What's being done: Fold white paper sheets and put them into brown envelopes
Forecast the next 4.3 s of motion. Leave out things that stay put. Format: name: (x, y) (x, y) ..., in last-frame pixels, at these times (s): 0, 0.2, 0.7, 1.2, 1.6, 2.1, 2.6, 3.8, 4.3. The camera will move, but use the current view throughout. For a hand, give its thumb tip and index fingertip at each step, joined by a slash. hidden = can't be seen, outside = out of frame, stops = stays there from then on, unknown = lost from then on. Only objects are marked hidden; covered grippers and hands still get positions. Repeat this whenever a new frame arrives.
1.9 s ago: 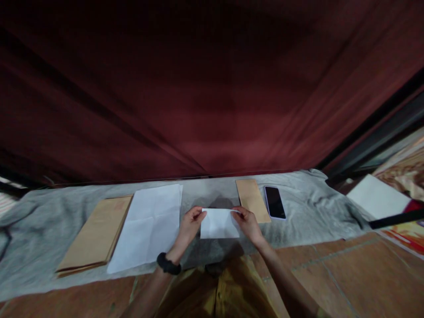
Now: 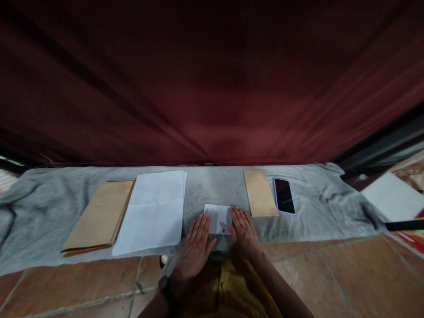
folded white paper sheet: (221, 220) (221, 218) (220, 219) (225, 186) (226, 210) stops
brown envelope: (101, 214) (101, 214) (101, 214) (101, 214) (101, 214) (101, 216) (84, 214) (189, 229) (197, 233)
left hand: (213, 238)/(211, 218) (217, 245)/(214, 226) (218, 245)/(215, 224) (211, 240)/(211, 221) (198, 237)/(199, 219) (100, 227)/(79, 231) (82, 230)/(88, 226) (198, 247)/(193, 218) (203, 250)/(204, 217)
right hand: (231, 226)/(230, 210) (213, 233)/(207, 219) (223, 211)/(219, 203) (230, 199)/(225, 197) (230, 228)/(223, 222) (226, 225)/(221, 213) (225, 225)/(221, 214) (221, 226)/(214, 222) (221, 228)/(216, 226)

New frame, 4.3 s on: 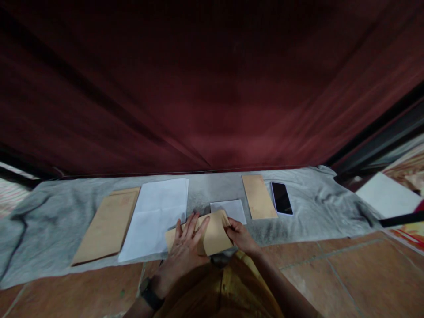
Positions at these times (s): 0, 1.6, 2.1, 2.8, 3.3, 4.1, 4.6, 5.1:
brown envelope: (200, 235) (209, 248) (227, 259) (218, 256) (207, 251) (195, 243) (185, 244) (175, 246)
left hand: (207, 253)/(207, 219) (207, 259)/(216, 233) (211, 261)/(232, 249) (210, 260)/(228, 249) (209, 262)/(225, 239) (198, 250)/(202, 220) (191, 250)/(189, 222) (182, 248)/(181, 223)

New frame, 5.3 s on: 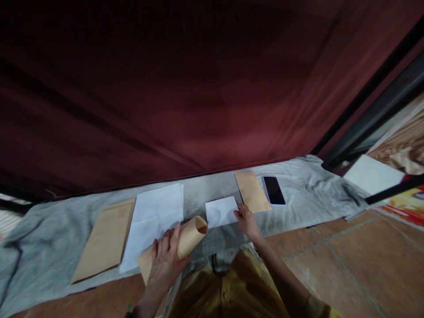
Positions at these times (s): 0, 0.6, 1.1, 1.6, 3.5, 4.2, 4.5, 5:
folded white paper sheet: (222, 212) (222, 219) (222, 228) (217, 227) hidden hidden hidden hidden
brown envelope: (174, 249) (177, 246) (177, 247) (182, 244) (205, 214) (206, 206) (209, 207) (212, 206)
left hand: (182, 251)/(177, 226) (186, 252)/(178, 227) (187, 251)/(180, 227) (191, 252)/(186, 226) unknown
right hand: (236, 212)/(235, 211) (241, 213)/(237, 212) (240, 219)/(234, 218) (231, 220)/(229, 226) (229, 219)/(235, 211) (228, 217)/(231, 217) (230, 219)/(232, 220) (227, 220)/(231, 224)

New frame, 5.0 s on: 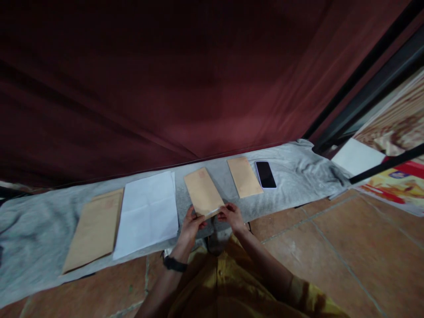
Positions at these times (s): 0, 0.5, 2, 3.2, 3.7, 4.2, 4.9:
left hand: (208, 215)/(198, 205) (205, 217)/(199, 204) (208, 233)/(210, 218) (209, 229)/(214, 215) (207, 231)/(204, 216) (207, 229)/(207, 216) (207, 229)/(209, 215)
right hand: (219, 205)/(223, 209) (218, 219)/(212, 214) (207, 230)/(202, 216) (211, 220)/(206, 210) (220, 222)/(214, 209) stops

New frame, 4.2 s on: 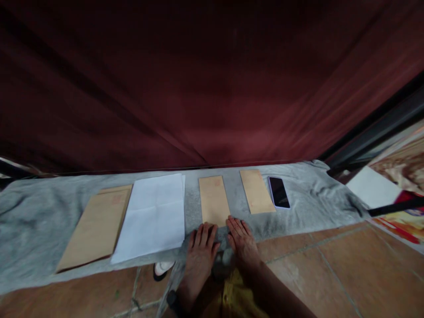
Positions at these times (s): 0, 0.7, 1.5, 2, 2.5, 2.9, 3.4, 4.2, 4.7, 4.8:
left hand: (215, 243)/(216, 228) (214, 242)/(218, 227) (214, 243)/(218, 226) (217, 246)/(218, 226) (214, 246)/(217, 227) (215, 247)/(214, 227) (221, 246)/(223, 225) (213, 235)/(210, 226) (209, 220)/(200, 215) (212, 220)/(203, 216)
right hand: (231, 236)/(226, 221) (230, 235)/(226, 221) (228, 234)/(227, 221) (231, 235)/(228, 222) (227, 237)/(224, 222) (224, 242)/(219, 226) (231, 239)/(226, 225) (229, 240)/(224, 226) (227, 235)/(222, 224) (226, 233)/(221, 223)

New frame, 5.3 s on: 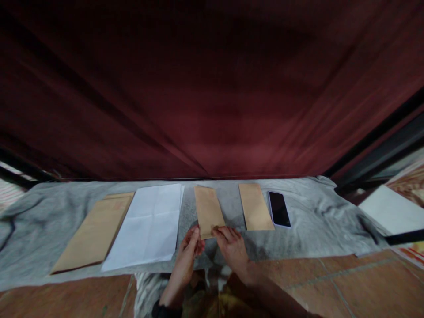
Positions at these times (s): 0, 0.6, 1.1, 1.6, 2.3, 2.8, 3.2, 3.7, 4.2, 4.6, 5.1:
left hand: (199, 230)/(201, 228) (223, 236)/(221, 234) (211, 236)/(206, 238) (206, 239)/(204, 235) (230, 264)/(223, 240) (216, 266)/(210, 243) (227, 267)/(222, 243) (224, 272)/(218, 244) (220, 258)/(219, 238) (214, 237)/(217, 225) (218, 236)/(213, 237)
right hand: (219, 237)/(211, 232) (226, 229)/(226, 231) (227, 244)/(223, 247) (221, 260)/(214, 243) (229, 262)/(220, 244) (232, 261)/(225, 243) (227, 261)/(221, 243) (234, 257)/(229, 240) (229, 234)/(227, 229) (227, 228)/(223, 223) (225, 237)/(223, 229)

